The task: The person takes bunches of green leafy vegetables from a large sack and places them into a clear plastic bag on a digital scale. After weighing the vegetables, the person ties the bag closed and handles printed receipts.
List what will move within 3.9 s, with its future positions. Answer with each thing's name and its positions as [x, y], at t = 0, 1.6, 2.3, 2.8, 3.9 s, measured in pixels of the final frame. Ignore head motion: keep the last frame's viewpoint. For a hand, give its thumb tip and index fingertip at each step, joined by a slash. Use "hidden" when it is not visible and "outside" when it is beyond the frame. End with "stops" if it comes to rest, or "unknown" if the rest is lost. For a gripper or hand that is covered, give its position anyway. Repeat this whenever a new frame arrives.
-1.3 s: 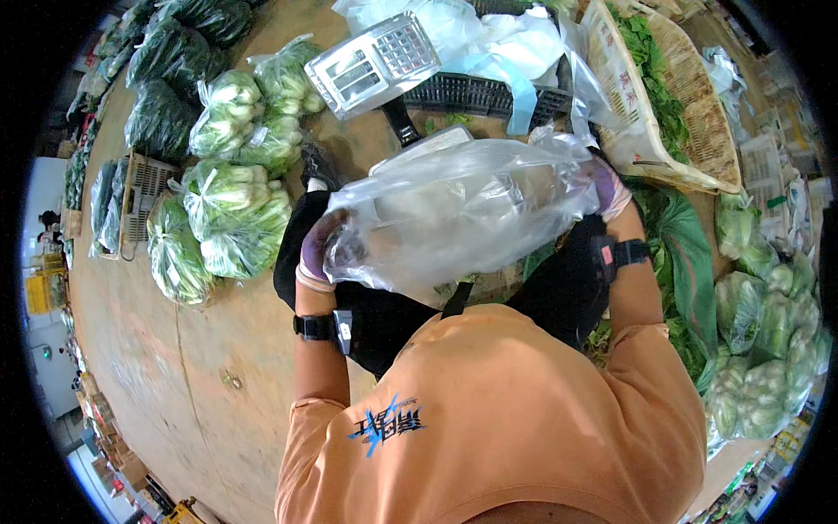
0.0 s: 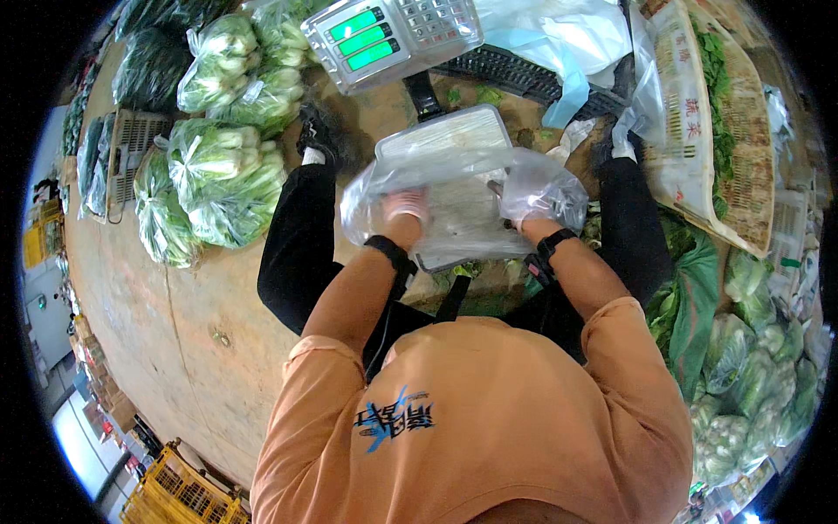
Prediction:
clear plastic bag: [461, 203] [463, 151] [481, 174] [468, 162] [473, 177]
bunch of leafy greens: hidden [657, 400] [657, 400] [646, 382] [652, 399]
left hand: [425, 209]/[419, 191] [449, 182]/[436, 161] [463, 248]/[461, 222] [455, 244]/[455, 221] [469, 250]/[466, 222]
right hand: [506, 181]/[516, 177] [628, 415]/[628, 406] [586, 379]/[582, 376] [577, 356]/[578, 358] [614, 403]/[613, 396]

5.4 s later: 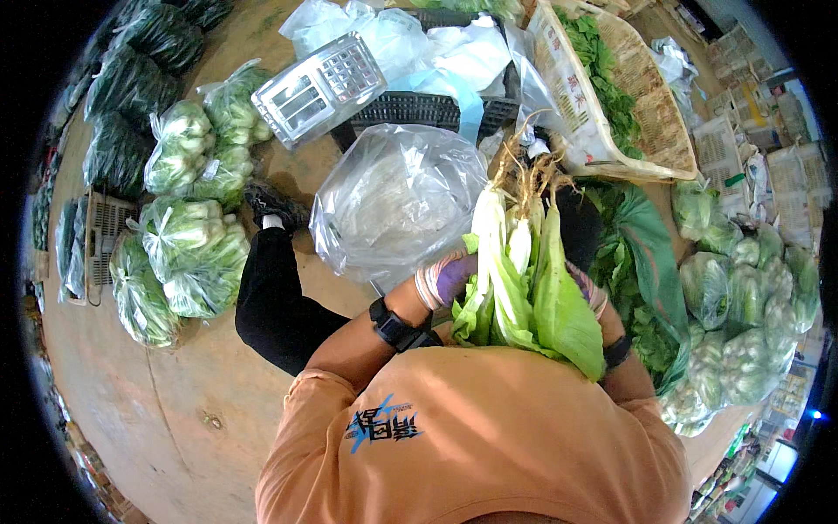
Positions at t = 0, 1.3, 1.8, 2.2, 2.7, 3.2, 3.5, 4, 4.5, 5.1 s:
clear plastic bag: [399, 203] [419, 177] [425, 179] [424, 166] [369, 183] [378, 192] [394, 202] [399, 198] [399, 200] [389, 194]
bunch of leafy greens: [526, 275] [370, 225] [399, 187] [411, 194] [420, 236] [404, 226] [409, 206] [398, 179] [398, 179] [409, 182]
left hand: [494, 265]/[515, 256] [350, 210]/[356, 193] [388, 196]/[384, 178] [364, 195]/[375, 184] [392, 246]/[402, 240] [368, 228]/[392, 225] [364, 212]/[376, 224] [361, 204]/[346, 210] [341, 196]/[332, 198] [268, 207]/[280, 191]
right hand: [551, 268]/[537, 241] [416, 186]/[413, 169] [466, 179]/[461, 171] [443, 192]/[439, 172] [426, 135]/[430, 119] [462, 153]/[464, 151] [465, 175]/[460, 174] [497, 173]/[500, 173] [460, 166]/[483, 149] [496, 126]/[490, 129]

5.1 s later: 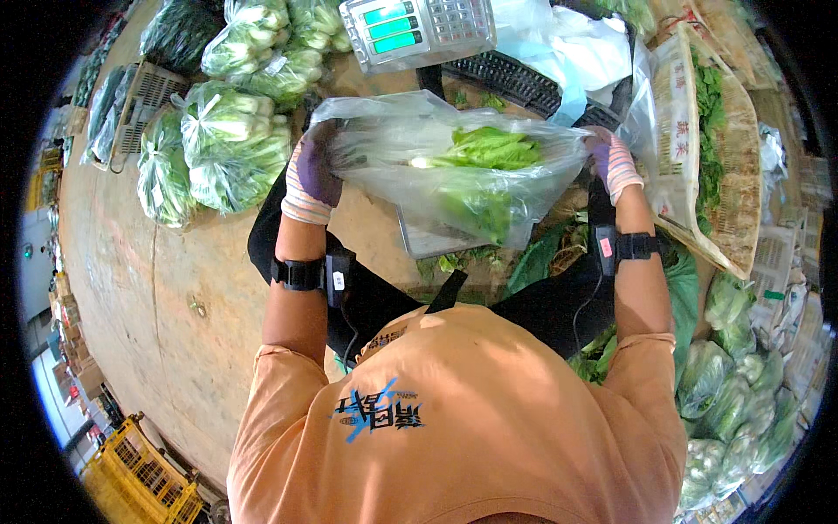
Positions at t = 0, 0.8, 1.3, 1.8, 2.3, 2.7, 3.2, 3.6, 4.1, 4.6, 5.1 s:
clear plastic bag: [452, 164] [430, 190] [432, 178] [431, 176] [418, 165] [423, 169] [435, 173] [426, 182] stops
bunch of leafy greens: [478, 160] [475, 179] [465, 184] [465, 169] stops
left hand: [316, 135]/[335, 122] [337, 184]/[355, 183] [324, 180]/[345, 170] [288, 171]/[302, 157] [255, 190]/[264, 172] [293, 182]/[300, 164] [321, 176]/[338, 175] [299, 200]/[298, 185] [311, 189]/[304, 178] [296, 201]/[291, 181] [322, 148]/[319, 124]
right hand: [586, 136]/[578, 135] [434, 205]/[430, 170] [473, 187]/[467, 159] [639, 375]/[649, 368] [601, 314]/[607, 304] [685, 321]/[688, 318] [662, 316]/[662, 319] [654, 289]/[655, 297] [661, 282]/[663, 291] [673, 294]/[675, 299] [691, 355]/[703, 345]

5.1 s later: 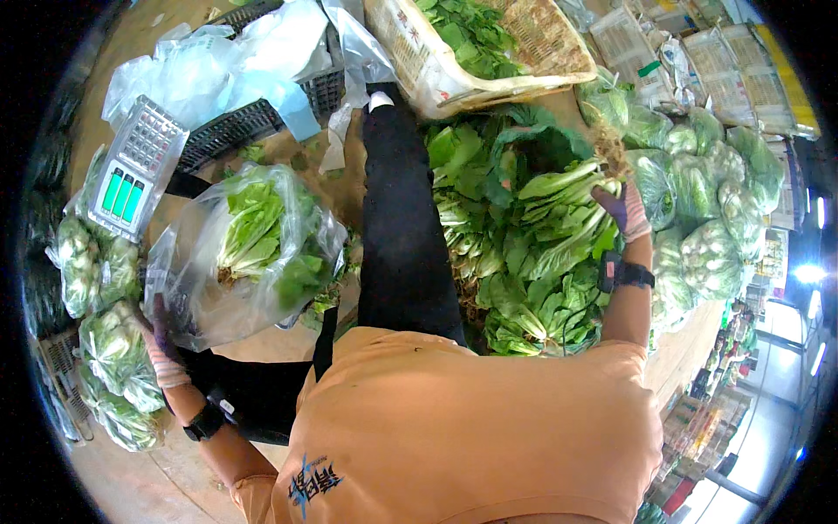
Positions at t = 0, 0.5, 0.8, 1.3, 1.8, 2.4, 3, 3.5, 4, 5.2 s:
clear plastic bag: [246, 259] [227, 269] [209, 301] [182, 278] [172, 293] [209, 275] [215, 263] [206, 262] [251, 243] [249, 252]
bunch of leafy greens: [566, 216] [443, 105] [164, 305] [191, 262] [183, 294] [223, 268] [236, 251] [236, 241] [252, 233] [252, 233]
left hand: [161, 310]/[148, 294] [161, 301]/[169, 289] [158, 314]/[164, 295] [162, 344]/[166, 323] [144, 348]/[148, 320] [102, 343]/[101, 318] [118, 341]/[132, 293] [117, 329]/[122, 295] [134, 326]/[145, 294] [133, 353]/[141, 329]
right hand: [596, 193]/[603, 172] [530, 67]/[538, 17] [237, 265]/[212, 249] [209, 311]/[206, 307] [226, 226]/[224, 217] [344, 198]/[336, 198] [343, 153]/[312, 150] [350, 168]/[333, 157] [510, 194]/[511, 173] [572, 171]/[580, 168]

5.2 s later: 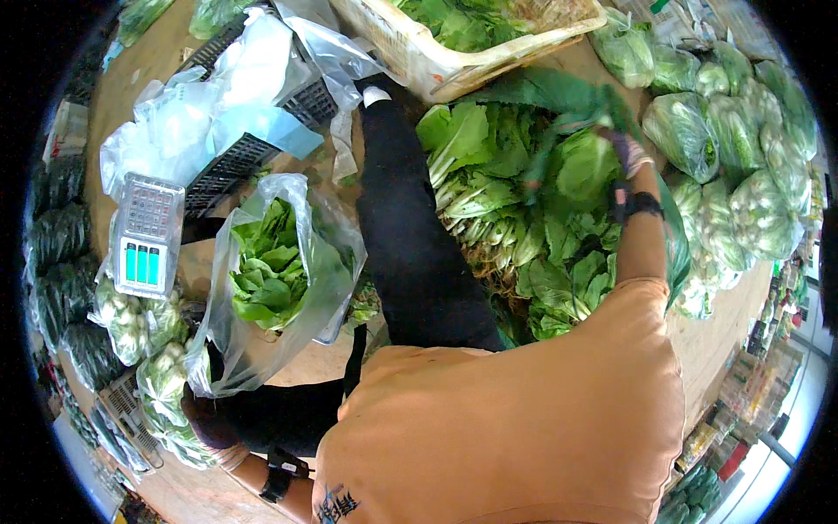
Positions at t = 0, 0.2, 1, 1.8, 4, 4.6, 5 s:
clear plastic bag: [275, 282] [276, 282] [284, 276] [284, 260] [311, 275] [276, 269] [282, 290]
bunch of leafy greens: hidden hidden hidden [572, 222] [224, 354] [257, 293] [289, 301]
left hand: [185, 402]/[189, 377] [187, 405]/[192, 382] [218, 389]/[200, 373] [206, 364]/[199, 353] [176, 401]/[171, 356] [177, 407]/[181, 360] [198, 394]/[202, 364]
right hand: [603, 132]/[611, 125] [628, 116]/[636, 110] [588, 139]/[593, 140] [679, 157]/[657, 135] [361, 223]/[352, 211] [311, 204]/[306, 175] [551, 208]/[544, 189]

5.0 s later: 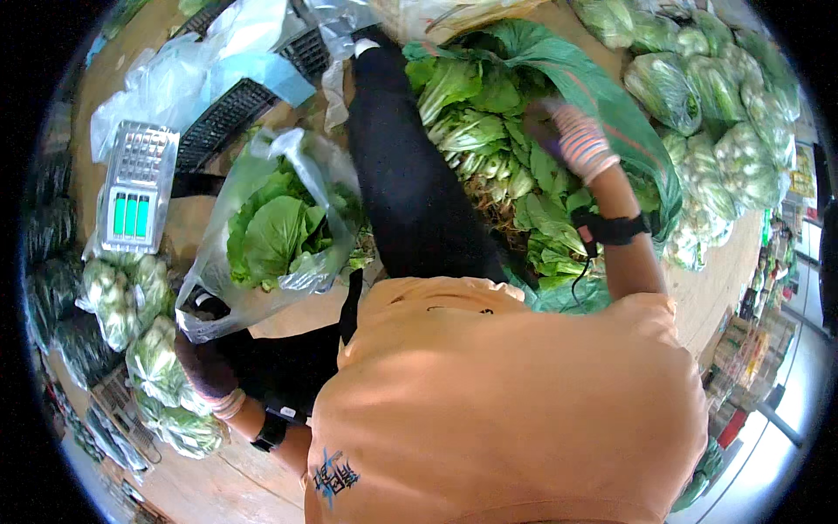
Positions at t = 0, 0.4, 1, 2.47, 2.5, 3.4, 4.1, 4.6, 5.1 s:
clear plastic bag: [275, 229] [294, 228] [294, 228] [256, 256] [256, 254] [216, 264] [248, 258] [256, 253] [215, 309]
bunch of leafy greens: [445, 86] [445, 86] [441, 77] outside [362, 5] [266, 193] [224, 240] [224, 240] [209, 283]
left hand: [183, 341]/[188, 310] [198, 348]/[199, 334] [219, 352]/[216, 330] [178, 338]/[188, 292] [178, 337]/[188, 290] [186, 333]/[180, 285] [185, 320]/[195, 294] [235, 349]/[205, 346] [190, 349]/[206, 330]
right hand: [544, 126]/[537, 110] [468, 151]/[449, 128] [460, 116]/[457, 99] outside outside [238, 255]/[234, 246] [292, 160]/[259, 147] [367, 174]/[362, 111] [339, 36]/[304, 29]

